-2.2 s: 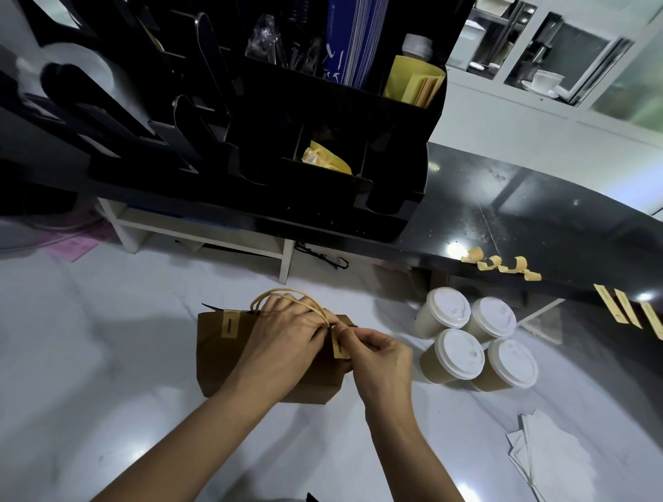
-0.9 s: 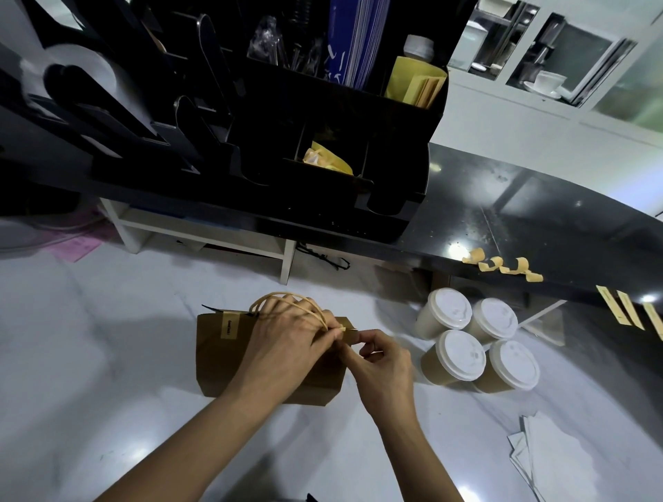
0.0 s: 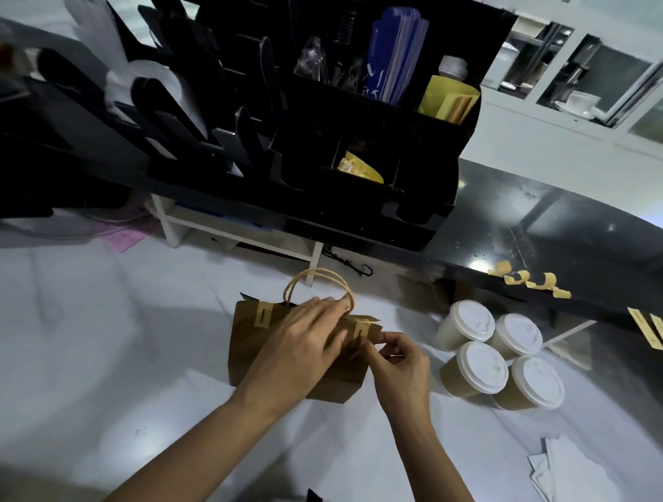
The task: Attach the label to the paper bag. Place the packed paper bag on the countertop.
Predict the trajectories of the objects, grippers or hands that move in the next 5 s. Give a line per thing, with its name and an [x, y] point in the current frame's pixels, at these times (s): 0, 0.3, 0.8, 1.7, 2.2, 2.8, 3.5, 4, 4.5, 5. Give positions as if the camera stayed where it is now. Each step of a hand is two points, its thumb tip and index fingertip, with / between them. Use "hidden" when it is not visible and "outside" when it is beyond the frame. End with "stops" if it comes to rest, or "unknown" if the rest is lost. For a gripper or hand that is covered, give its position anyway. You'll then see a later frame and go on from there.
sealed brown paper bag: [300, 352] [309, 354] [302, 354] [308, 356] [349, 366] [453, 440] outside outside hidden hidden
tan sticker label: [362, 330] [362, 331] [361, 334] [367, 313] [417, 334] [548, 425] outside hidden hidden hidden
left hand: [345, 331]/[351, 288] [296, 321]/[299, 313] [249, 348]/[231, 299] [261, 360]/[249, 310] [301, 366]/[294, 311] [398, 432]/[406, 361] outside outside unknown
right hand: [363, 336]/[371, 342] [361, 337]/[370, 337] [347, 350]/[374, 341] [351, 368]/[382, 347] [390, 393]/[421, 373] [501, 488]/[549, 477] outside unknown

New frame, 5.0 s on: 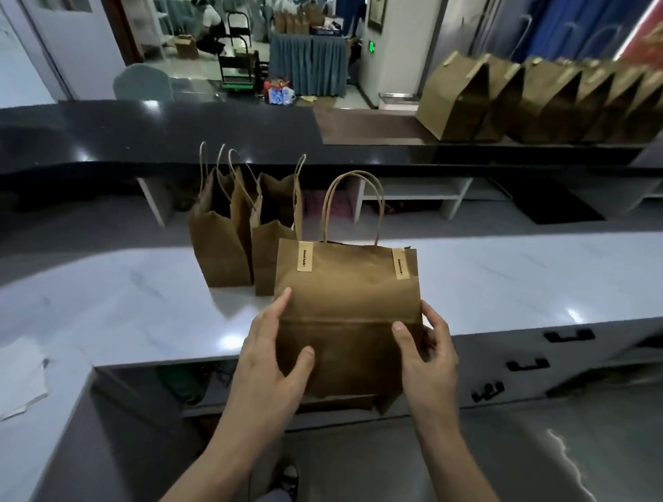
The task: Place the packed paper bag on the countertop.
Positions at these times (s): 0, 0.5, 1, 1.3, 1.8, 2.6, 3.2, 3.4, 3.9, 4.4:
sealed brown paper bag: [349, 319] [371, 245] [409, 204] [439, 168] [463, 115] [446, 90] [443, 86] [442, 85] [439, 87] [436, 81]
tan sticker label: [401, 263] [423, 201] [461, 165] [491, 130] [514, 80] [481, 69] [461, 69] [459, 69] [449, 70] [445, 65]
left hand: [310, 346]/[291, 287] [337, 264]/[329, 211] [373, 222]/[368, 180] [402, 182]/[396, 144] [422, 130]/[416, 94] [411, 100]/[407, 78] [437, 119]/[425, 98] [437, 126]/[424, 97] [419, 123]/[418, 100] [417, 115]/[417, 93]
right hand: [399, 323]/[418, 300] [415, 267]/[438, 253] [446, 234]/[467, 219] [473, 192]/[492, 180] [488, 142]/[505, 127] [453, 127]/[471, 103] [436, 123]/[449, 107] [446, 122]/[455, 108] [435, 121]/[452, 107] [433, 114]/[446, 104]

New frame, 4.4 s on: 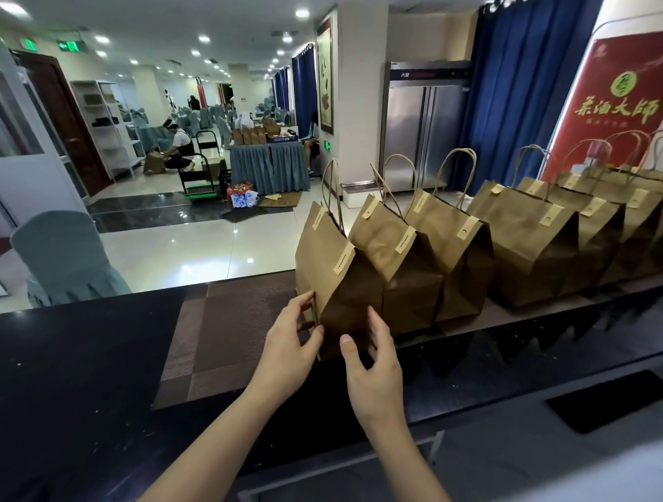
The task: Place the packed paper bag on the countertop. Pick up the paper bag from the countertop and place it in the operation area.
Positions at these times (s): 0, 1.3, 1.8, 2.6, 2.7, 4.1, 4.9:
sealed brown paper bag: [338, 277] [326, 294] [326, 294] hidden hidden hidden hidden
left hand: [321, 328]/[314, 290] [162, 439]/[142, 387] outside outside outside outside unknown
right hand: [345, 336]/[368, 306] [239, 393]/[262, 349] [98, 483]/[127, 419] outside outside outside outside

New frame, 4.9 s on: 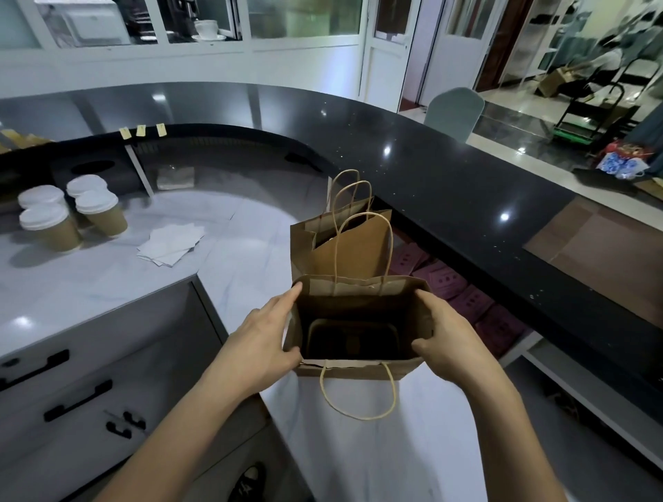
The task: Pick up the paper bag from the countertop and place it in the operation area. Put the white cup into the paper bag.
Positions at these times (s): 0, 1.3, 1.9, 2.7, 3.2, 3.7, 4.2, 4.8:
open brown paper bag: [357, 326] [198, 314] [44, 311] outside outside outside outside outside
left hand: [297, 343]/[299, 275] [118, 360]/[102, 277] outside outside outside outside outside outside
right hand: [418, 344]/[417, 285] [272, 314]/[260, 257] [132, 304]/[122, 247] outside outside outside outside outside

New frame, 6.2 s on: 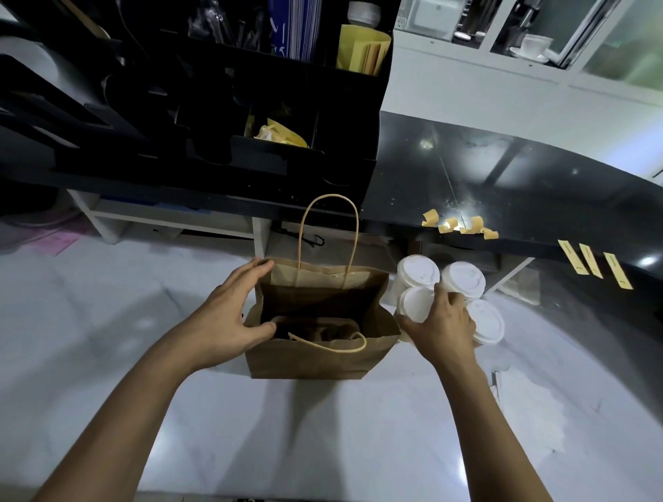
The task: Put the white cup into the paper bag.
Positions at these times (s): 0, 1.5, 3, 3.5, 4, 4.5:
open brown paper bag: [321, 321] [314, 327] [320, 320] [324, 322] [338, 320] [341, 317]
brown cup with white lid: [417, 308] [303, 307] [285, 328] [304, 325] stops
left hand: [274, 324]/[274, 260] [278, 341]/[269, 256] [280, 339]/[270, 255] [286, 329]/[276, 255] [298, 326]/[288, 254] [300, 325]/[288, 254]
right hand: [398, 314]/[438, 282] [291, 332]/[302, 268] [291, 340]/[277, 296] [332, 301]/[324, 276] [407, 276]/[402, 259] [418, 291]/[425, 273]

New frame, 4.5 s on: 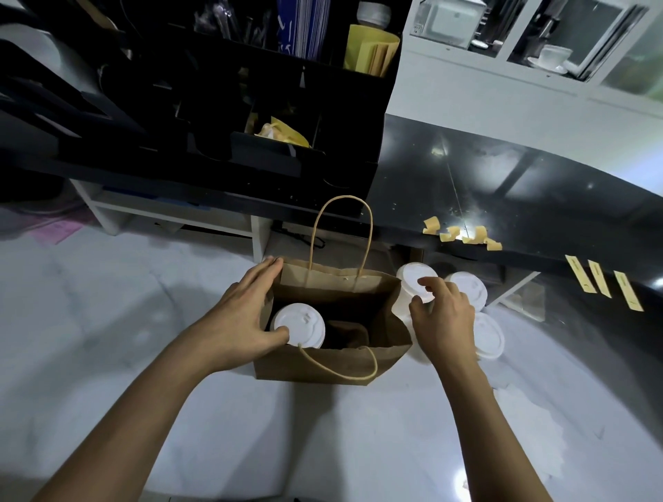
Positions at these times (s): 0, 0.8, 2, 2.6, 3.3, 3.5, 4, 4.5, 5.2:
white cup with white lid: [415, 286] [410, 282] [437, 281] [383, 286] [356, 314] [358, 319] [348, 319] [347, 325] [346, 333]
left hand: [288, 329]/[281, 255] [289, 329]/[282, 252] [290, 334]/[280, 256] [289, 339]/[278, 257] [289, 339]/[276, 259] [290, 340]/[277, 259] [289, 344]/[280, 260] stops
right hand: [415, 301]/[423, 282] [400, 282]/[427, 259] [423, 284]/[468, 256] [384, 297]/[411, 242] [348, 327]/[372, 275] [349, 334]/[364, 279] [344, 336]/[347, 276] [350, 337]/[349, 290] [354, 330]/[349, 297]

